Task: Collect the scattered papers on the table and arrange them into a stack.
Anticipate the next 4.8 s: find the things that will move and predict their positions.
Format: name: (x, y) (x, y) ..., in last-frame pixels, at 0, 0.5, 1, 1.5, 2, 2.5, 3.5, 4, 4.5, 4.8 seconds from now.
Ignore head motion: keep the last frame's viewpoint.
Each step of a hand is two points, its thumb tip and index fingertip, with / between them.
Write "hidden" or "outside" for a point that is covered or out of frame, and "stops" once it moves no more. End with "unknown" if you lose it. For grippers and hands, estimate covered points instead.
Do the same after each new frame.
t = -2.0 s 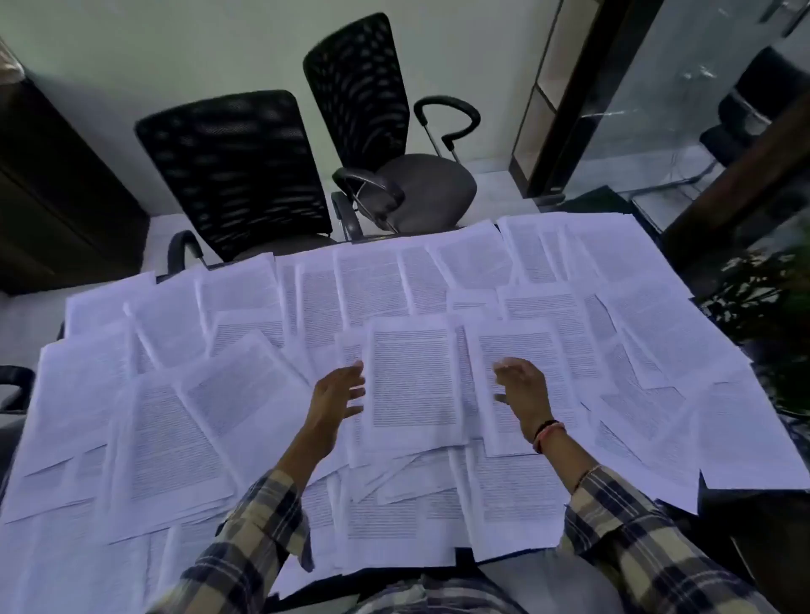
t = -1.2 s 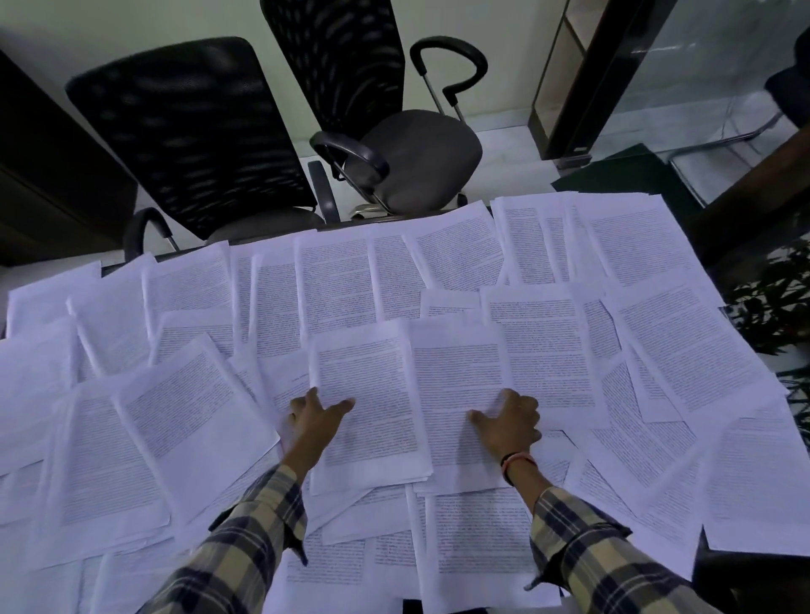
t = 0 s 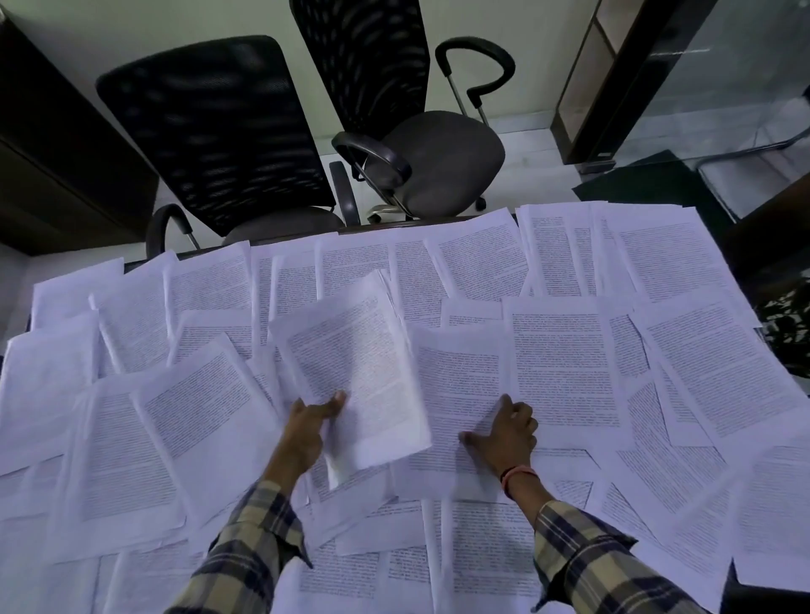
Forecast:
stack of printed papers: (354, 377) (416, 416) (443, 416) (373, 385) (326, 391) (398, 430) (269, 448) (242, 448) (233, 449) (245, 454)
printed paper sheet: (456, 408) (486, 411) hidden hidden hidden hidden hidden hidden hidden hidden
printed paper sheet: (566, 371) (560, 371) (519, 373) (449, 379) (431, 396) hidden hidden hidden hidden hidden
printed paper sheet: (116, 466) (116, 466) (116, 466) (116, 466) (116, 466) (116, 466) (116, 466) (131, 456) (49, 424) (135, 430)
left hand: (345, 390)/(340, 388) (393, 416)/(367, 406) (430, 418)/(421, 409) (347, 400)/(359, 386) (313, 417)/(324, 403) (371, 424)/(358, 411) (214, 464)/(204, 435) (123, 452)/(99, 456) (15, 418)/(7, 418) (103, 422)/(102, 423)
right hand: (457, 434)/(506, 400) (570, 388)/(615, 385) (509, 403)/(553, 375) (453, 429)/(475, 390) (435, 437)/(463, 388) (435, 397)/(432, 395) (288, 434)/(308, 420) (251, 446)/(303, 419) (250, 453)/(280, 432) (275, 420)/(297, 433)

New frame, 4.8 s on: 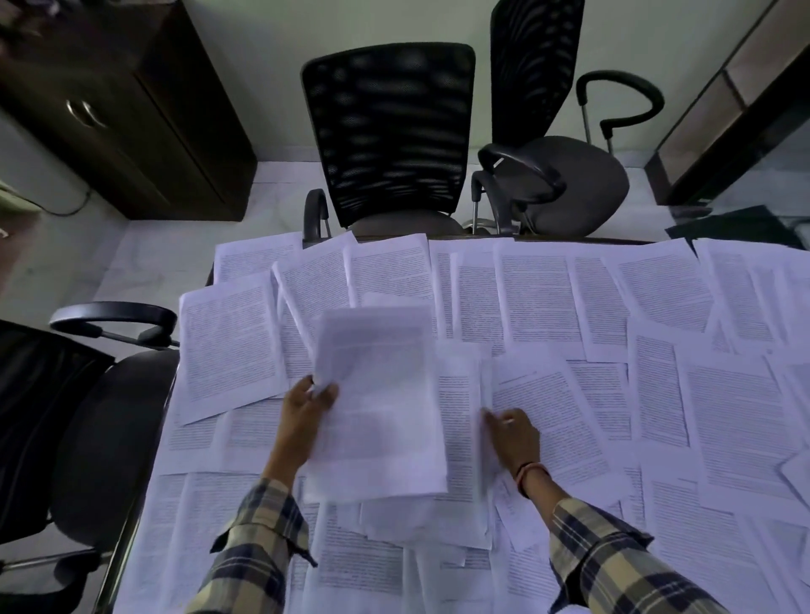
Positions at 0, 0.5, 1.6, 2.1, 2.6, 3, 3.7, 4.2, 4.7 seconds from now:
stack of printed papers: (443, 443) (428, 443) (468, 443) (443, 438) (426, 438) (433, 431) (434, 424) (438, 401) (543, 372)
printed sheet with heading: (557, 428) (538, 440) hidden hidden hidden hidden hidden hidden hidden
left hand: (338, 389)/(337, 390) (401, 425)/(368, 412) (433, 409)/(413, 419) (393, 414)/(367, 415) (368, 421)/(351, 421) (359, 407)/(362, 419) (398, 409)/(389, 397) (395, 423)/(386, 395) (497, 399)/(486, 365)
right hand: (478, 414)/(495, 431) (546, 431)/(573, 432) (485, 442)/(519, 427) (463, 427)/(494, 409) (444, 424)/(475, 422) (458, 437)/(484, 438) (453, 425)/(464, 406) (477, 430)/(479, 406) (590, 416)/(603, 399)

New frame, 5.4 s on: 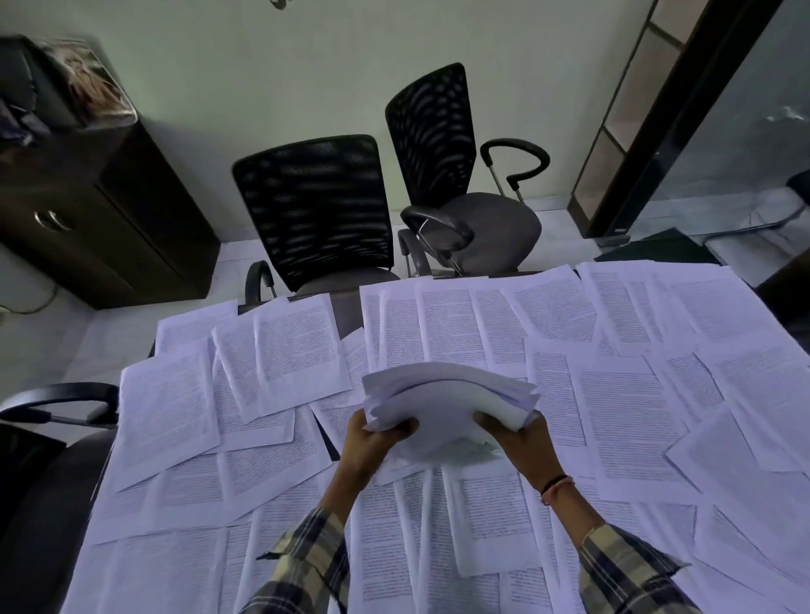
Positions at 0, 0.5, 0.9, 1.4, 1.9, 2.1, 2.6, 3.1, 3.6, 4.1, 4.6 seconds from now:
stack of printed papers: (449, 411) (446, 408) (445, 399) (441, 393) (438, 396) (435, 399) (454, 375) (458, 395) (460, 391) (463, 390) (478, 401)
left hand: (412, 425)/(403, 407) (346, 428)/(318, 385) (354, 373)/(361, 368) (414, 336)/(420, 347) (446, 338)/(428, 348) (474, 336)/(439, 356) (411, 395)/(406, 374) (427, 415)/(415, 398) (414, 358)/(413, 374) (401, 358)/(410, 365) (458, 380)/(445, 352)
right hand: (479, 419)/(485, 400) (481, 403)/(485, 383) (478, 402)/(483, 380) (475, 396)/(478, 369) (463, 390)/(468, 361) (464, 389)/(464, 368) (484, 375)/(485, 355) (481, 401)/(485, 380) (501, 359)/(494, 358) (519, 355)/(506, 351) (496, 394)/(499, 388)

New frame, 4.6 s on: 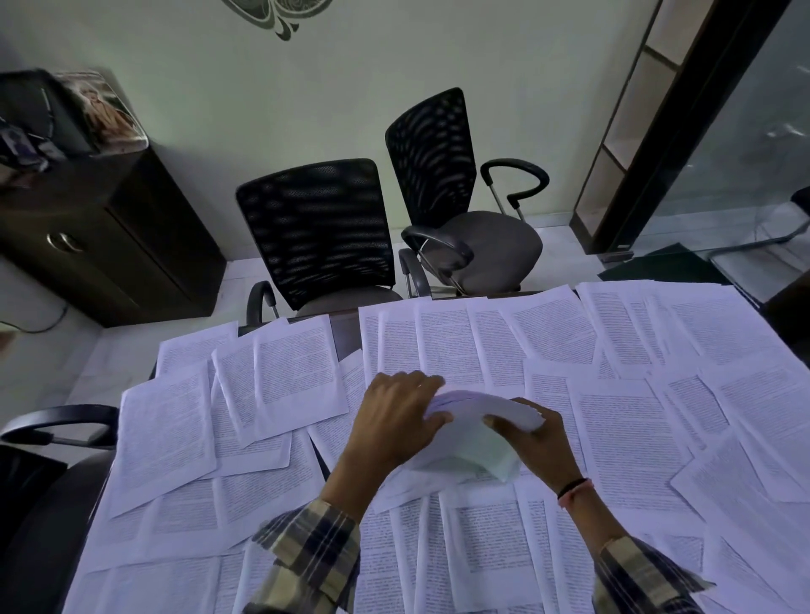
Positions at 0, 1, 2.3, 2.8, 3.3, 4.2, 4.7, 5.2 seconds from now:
stack of printed papers: (471, 430) (461, 412) (453, 431) (454, 433) (442, 436) (445, 396) (441, 410) (437, 407)
left hand: (450, 410)/(438, 380) (396, 402)/(395, 401) (386, 415)/(390, 417) (379, 405)/(386, 413) (385, 410)/(389, 417) (406, 407)/(404, 405) (390, 373)/(397, 391) (405, 415)/(396, 411)
right hand: (490, 423)/(493, 417) (536, 412)/(532, 393) (511, 412)/(510, 401) (511, 409)/(503, 410) (456, 428)/(452, 395) (469, 405)/(470, 402) (477, 369)/(469, 369) (466, 412)/(466, 408)

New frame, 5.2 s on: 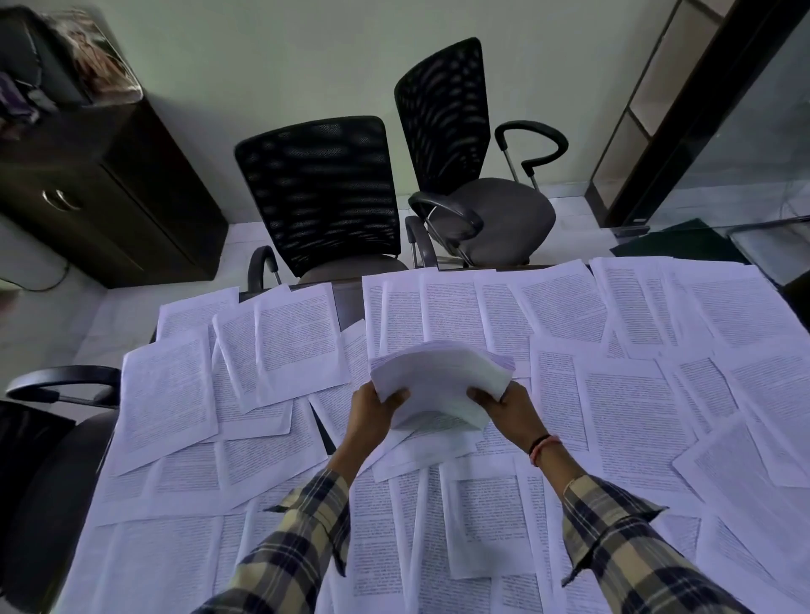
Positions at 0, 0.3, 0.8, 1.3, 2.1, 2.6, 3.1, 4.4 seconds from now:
stack of printed papers: (440, 382) (441, 382) (437, 409) (381, 437) (311, 446) (360, 439) (411, 441) (289, 472)
printed paper sheet: (167, 398) (167, 398) (167, 398) (167, 398) (167, 398) (181, 403) (187, 412) (212, 377)
printed paper sheet: hidden hidden (155, 588) (155, 588) (177, 592) (278, 578) (357, 578) (338, 586)
left hand: (407, 390)/(398, 385) (407, 394)/(402, 393) (386, 390)/(399, 388) (310, 425)/(322, 449) (185, 519)/(133, 523) (289, 502)/(242, 490) (345, 484)/(316, 472) (235, 476)/(250, 475)
right hand: (469, 389)/(470, 385) (470, 389)/(472, 396) (472, 386)/(461, 379) (409, 419)/(400, 410) (313, 441)/(337, 424) (375, 433)/(381, 419) (427, 439)/(437, 421) (308, 457)/(304, 452)

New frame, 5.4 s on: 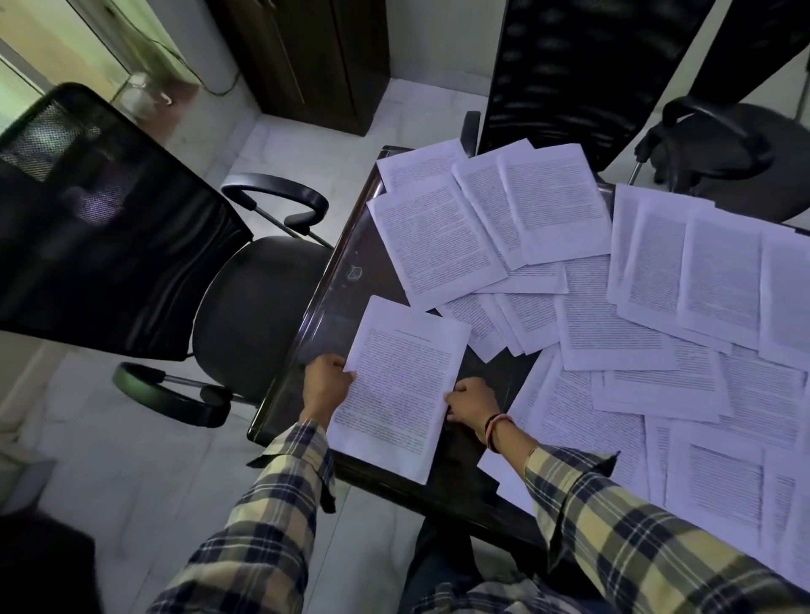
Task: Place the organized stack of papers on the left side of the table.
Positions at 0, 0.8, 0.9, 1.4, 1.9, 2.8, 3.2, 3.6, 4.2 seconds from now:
printed paper sheet: (582, 424) (587, 465) (587, 463) (670, 509) (653, 501) (650, 501) (659, 517) (653, 512) (654, 486)
printed paper sheet: hidden outside outside outside (802, 580) (790, 572) (767, 550) (763, 542) (733, 528)
left hand: (352, 376)/(352, 377) (537, 395)/(527, 397) (550, 399)/(536, 393) (649, 447)/(635, 439) (630, 443)/(588, 412) (628, 440)/(598, 415) (640, 440)/(618, 417) (650, 412)/(617, 407) (674, 438)/(646, 408)
right hand: (450, 394)/(451, 408) (738, 464)/(750, 461) (767, 482)/(795, 480) (760, 497)/(797, 494) (793, 522)/outside outside (770, 506)/outside (741, 503)/(805, 498) outside

